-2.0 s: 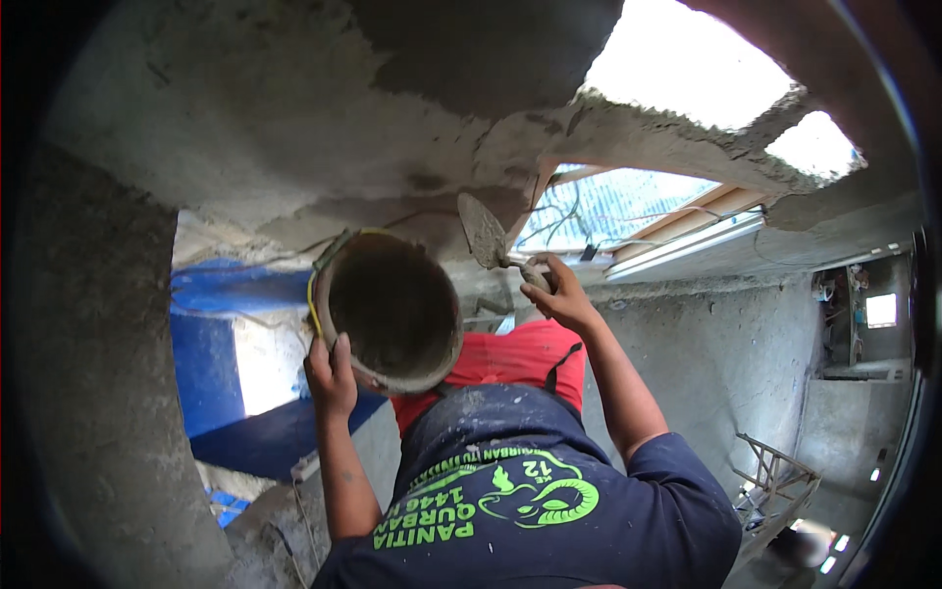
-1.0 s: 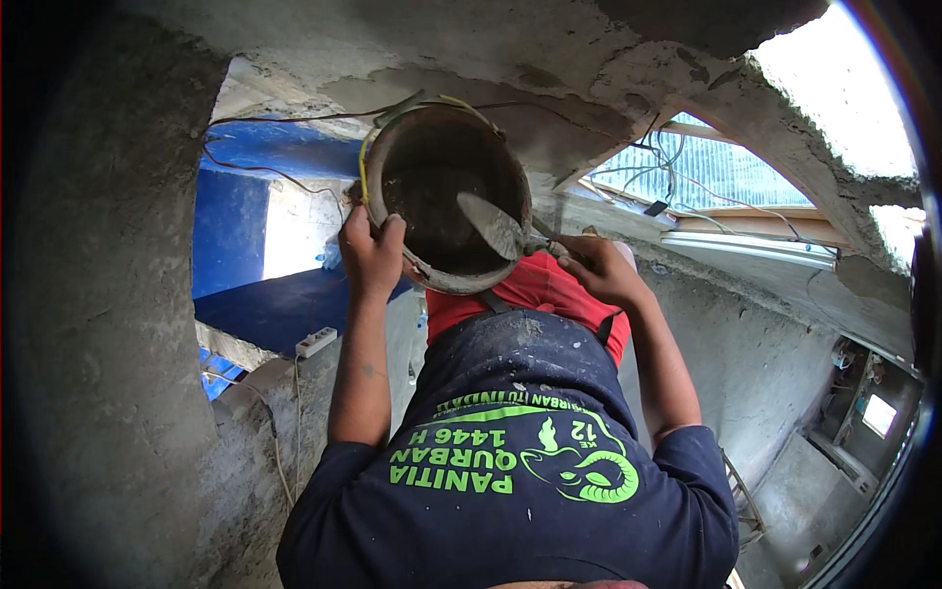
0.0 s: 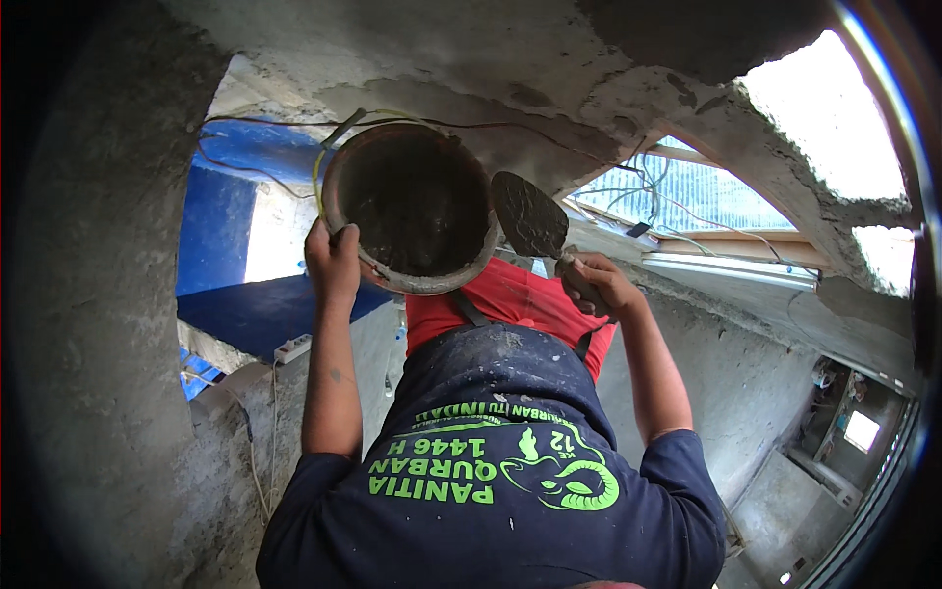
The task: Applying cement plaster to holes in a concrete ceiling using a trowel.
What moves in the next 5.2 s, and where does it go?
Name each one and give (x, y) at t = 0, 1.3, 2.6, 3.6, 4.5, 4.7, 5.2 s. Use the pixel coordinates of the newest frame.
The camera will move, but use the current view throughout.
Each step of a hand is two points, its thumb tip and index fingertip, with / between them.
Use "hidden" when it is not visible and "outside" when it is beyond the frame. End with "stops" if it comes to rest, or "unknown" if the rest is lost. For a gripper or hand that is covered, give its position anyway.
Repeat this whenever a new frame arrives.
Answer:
cement bucket with yellow handle: (409, 206) (419, 212) (414, 214) (423, 221) (438, 228) stops
pointed metal trowel: (539, 228) (526, 197) (644, 121) (516, 232) (473, 237) (451, 255) (482, 242)
left hand: (351, 225)/(348, 219) (372, 238)/(364, 240) (367, 245)/(361, 242) (386, 258)/(379, 255) (406, 270)/(399, 264) (410, 265)/(403, 258) (402, 259)/(400, 263)
right hand: (575, 260)/(563, 273) (586, 190)/(573, 175) (659, 187)/(663, 159) (592, 252)/(588, 228) (519, 236)/(516, 233) (490, 248)/(498, 250) (537, 252)/(519, 272)

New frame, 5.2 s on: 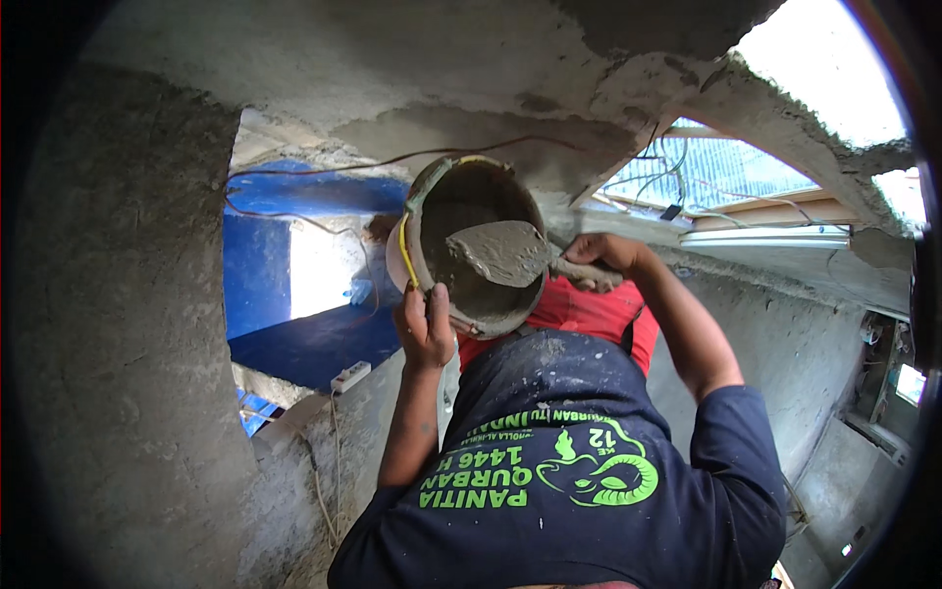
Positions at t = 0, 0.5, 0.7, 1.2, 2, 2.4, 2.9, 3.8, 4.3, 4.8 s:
pointed metal trowel: (512, 255) (583, 110) (587, 82) (622, 104) (638, 101) (595, 61) (617, 85) (509, 254) (483, 265) (552, 185)
left hand: (438, 286)/(437, 290) (436, 274)/(435, 270) (436, 274)/(435, 278) (432, 274)/(432, 281) (430, 277)/(430, 279) (436, 271)/(435, 276) (432, 268)/(431, 274) (447, 272)/(438, 276) (440, 277)/(437, 279) (429, 276)/(424, 289)
right hand: (567, 256)/(553, 278) (631, 196)/(631, 158) (640, 154)/(642, 121) (658, 170)/(660, 138) (689, 169)/(669, 133) (658, 135)/(636, 101) (684, 152)/(656, 116) (559, 244)/(553, 241) (522, 259)/(535, 267) (602, 246)/(568, 231)

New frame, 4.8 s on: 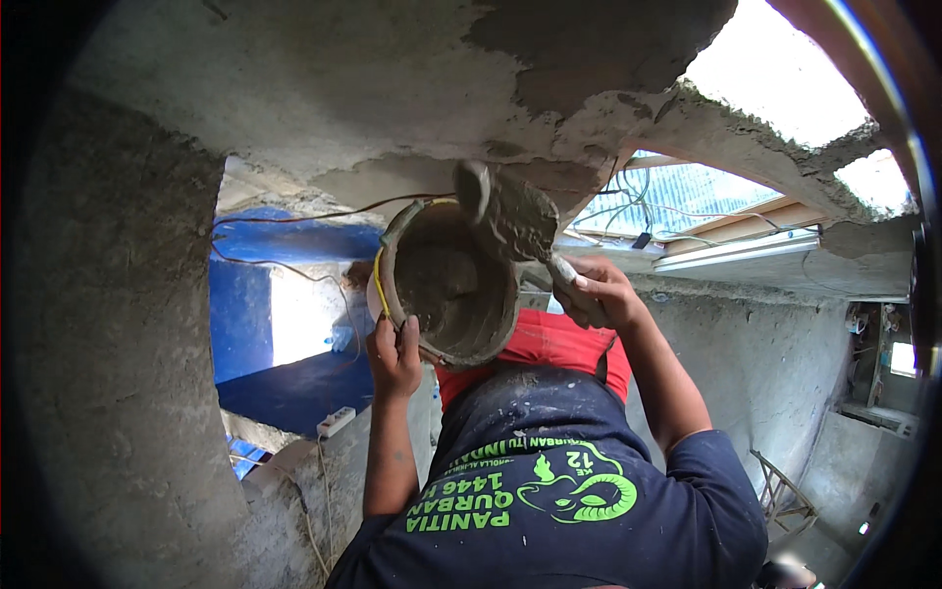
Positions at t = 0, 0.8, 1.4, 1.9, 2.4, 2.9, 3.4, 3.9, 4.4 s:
pointed metal trowel: (527, 227) (537, 153) (538, 160) (569, 134) (546, 107) (552, 92) (580, 137) (547, 159) (619, 162)
right hand: (576, 281)/(544, 269) (571, 221)/(568, 188) (594, 215)/(568, 185) (627, 193)/(603, 166) (605, 177)/(590, 147) (610, 167)/(596, 138) (629, 200)/(621, 174) (602, 205)/(581, 179) (653, 218)/(642, 194)

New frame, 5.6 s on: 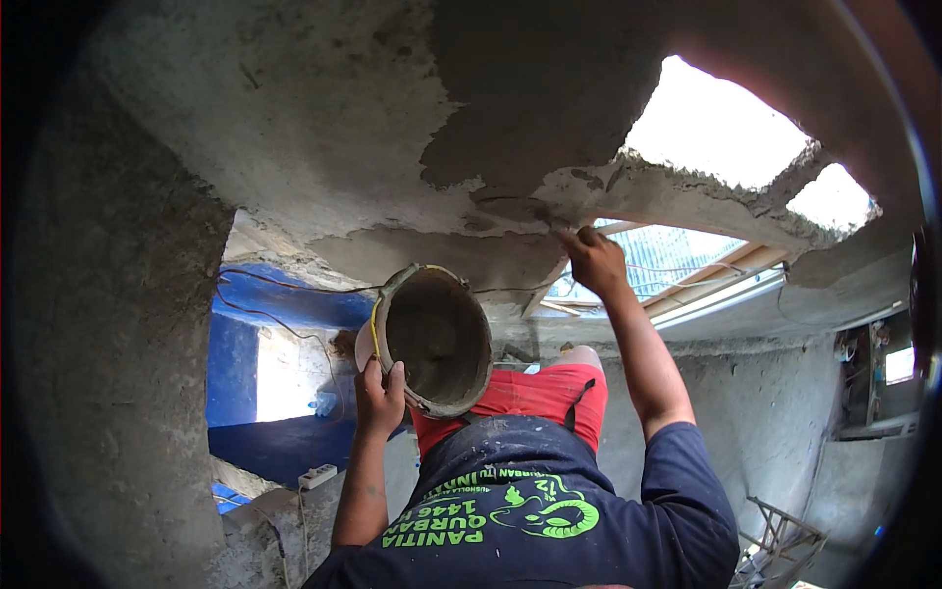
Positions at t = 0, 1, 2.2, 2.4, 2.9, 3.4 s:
pointed metal trowel: (521, 211) (549, 331) (557, 328) (556, 327) (468, 343) (451, 371)
left hand: (399, 363)/(395, 364) (387, 361)/(384, 358) (384, 371)/(384, 362) (388, 369)/(383, 359) (396, 372)/(392, 373) (405, 383)/(400, 386)
right hand: (576, 254)/(556, 235) (567, 367)/(573, 365) (569, 367)/(580, 373) (570, 365)/(579, 370) (525, 353)/(520, 340) (479, 358)/(487, 355)

